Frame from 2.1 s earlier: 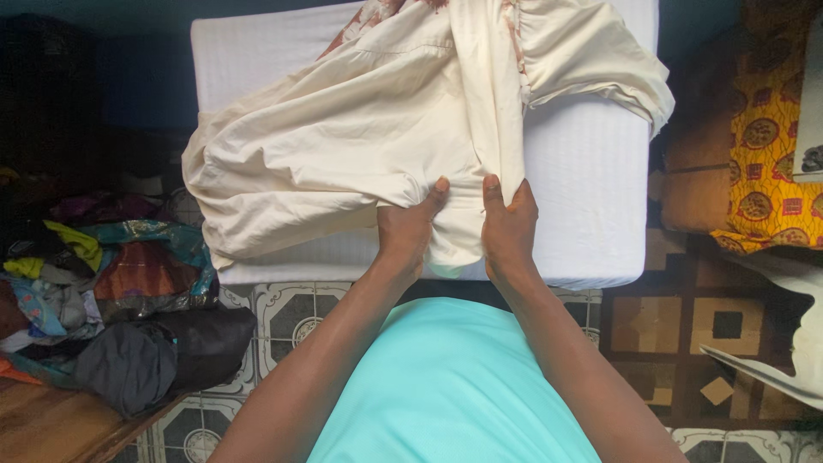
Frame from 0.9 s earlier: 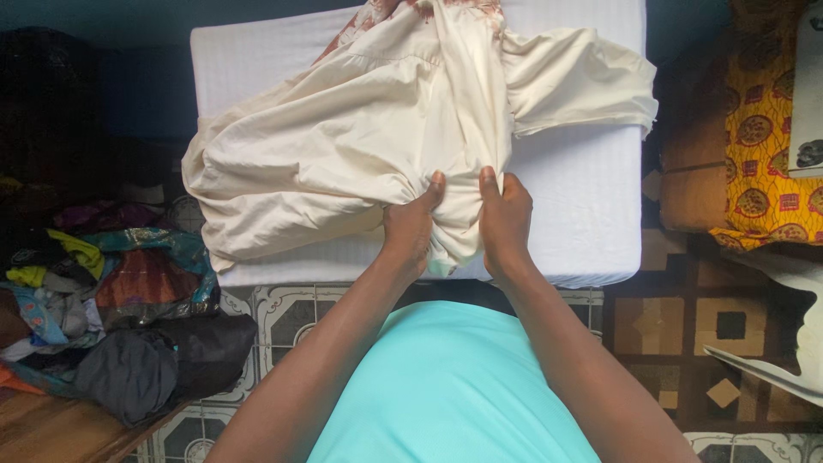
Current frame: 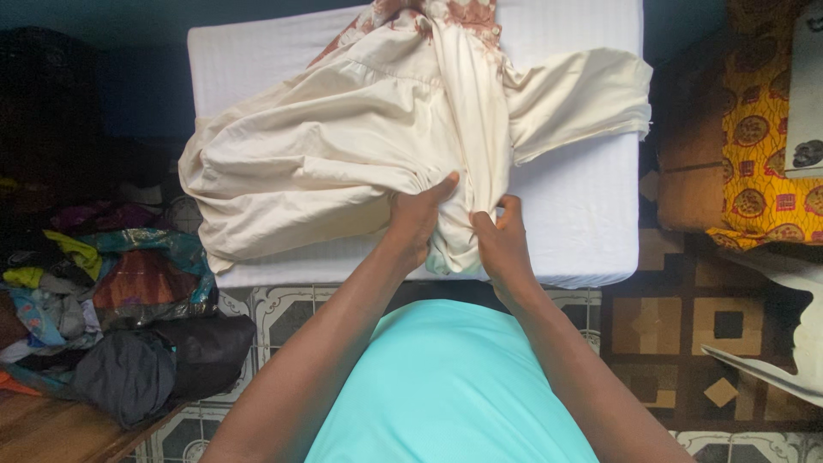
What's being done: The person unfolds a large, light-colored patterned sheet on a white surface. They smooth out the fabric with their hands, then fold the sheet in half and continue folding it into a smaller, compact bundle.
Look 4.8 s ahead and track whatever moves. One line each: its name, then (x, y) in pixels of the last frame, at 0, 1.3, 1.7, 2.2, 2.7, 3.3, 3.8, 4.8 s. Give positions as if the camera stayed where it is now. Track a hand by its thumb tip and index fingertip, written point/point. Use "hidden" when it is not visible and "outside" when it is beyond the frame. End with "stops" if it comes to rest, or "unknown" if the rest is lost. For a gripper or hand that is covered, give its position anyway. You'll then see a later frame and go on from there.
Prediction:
cream shirt with rust-brown pattern: (401, 141) (404, 144) (407, 144) (406, 148) (384, 166) (385, 181) (377, 176) (316, 113)
left hand: (451, 172)/(441, 182) (468, 177)/(460, 184) (458, 175)/(450, 176) (392, 180)/(403, 180) (372, 205)/(372, 192) (278, 243)/(254, 251) (235, 268)/(227, 276) (316, 150)/(333, 156)
right hand: (476, 208)/(491, 196) (489, 179)/(489, 177) (499, 180)/(510, 173) (588, 149)/(602, 143) (472, 199)/(517, 150) (533, 231)/(519, 226) (518, 231)/(526, 218) outside

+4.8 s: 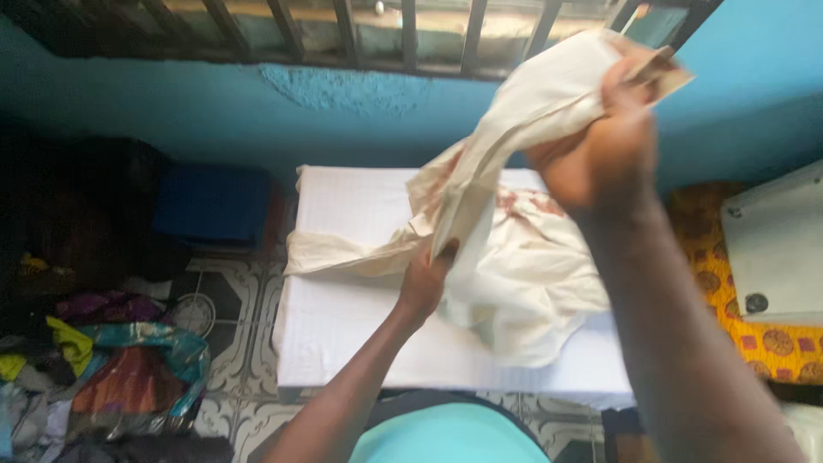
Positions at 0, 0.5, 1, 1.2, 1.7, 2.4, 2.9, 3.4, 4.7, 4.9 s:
cream shirt with rust-brown pattern: (508, 225) (468, 146) (489, 5) (497, 48) (485, 249) (486, 248) (480, 255) (483, 252) (484, 210) (489, 212)
left hand: (451, 252)/(451, 258) (336, 123)/(335, 128) outside outside (342, 363)/(343, 342) (329, 309)/(324, 304) (272, 336)/(277, 341) (330, 327)/(316, 329) (363, 221)/(354, 210) (402, 271)/(380, 280)
right hand: (628, 51)/(575, 23) outside outside outside (693, 361)/(690, 357) (534, 325)/(552, 320) (612, 338)/(612, 336) (570, 317)/(588, 320) (580, 237)/(595, 229) (539, 283)/(545, 289)

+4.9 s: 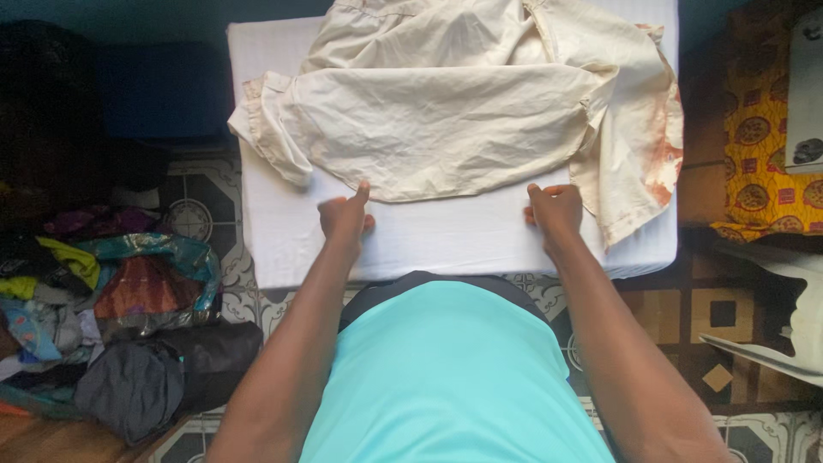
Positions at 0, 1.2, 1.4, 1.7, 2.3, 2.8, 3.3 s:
cream shirt with rust-brown pattern: (469, 100) (457, 117) (459, 119) (473, 116) stops
left hand: (364, 185)/(342, 196) (378, 219)/(358, 217) (390, 227)/(383, 216) (433, 255)/(440, 216) (438, 244)/(447, 206) (422, 224)/(433, 208) (421, 224)/(421, 224)
right hand: (529, 187)/(537, 193) (524, 201)/(537, 192) (507, 219)/(511, 206) (471, 257)/(475, 215) (457, 250)/(452, 210) (475, 226)/(464, 209) (462, 223)/(459, 220)

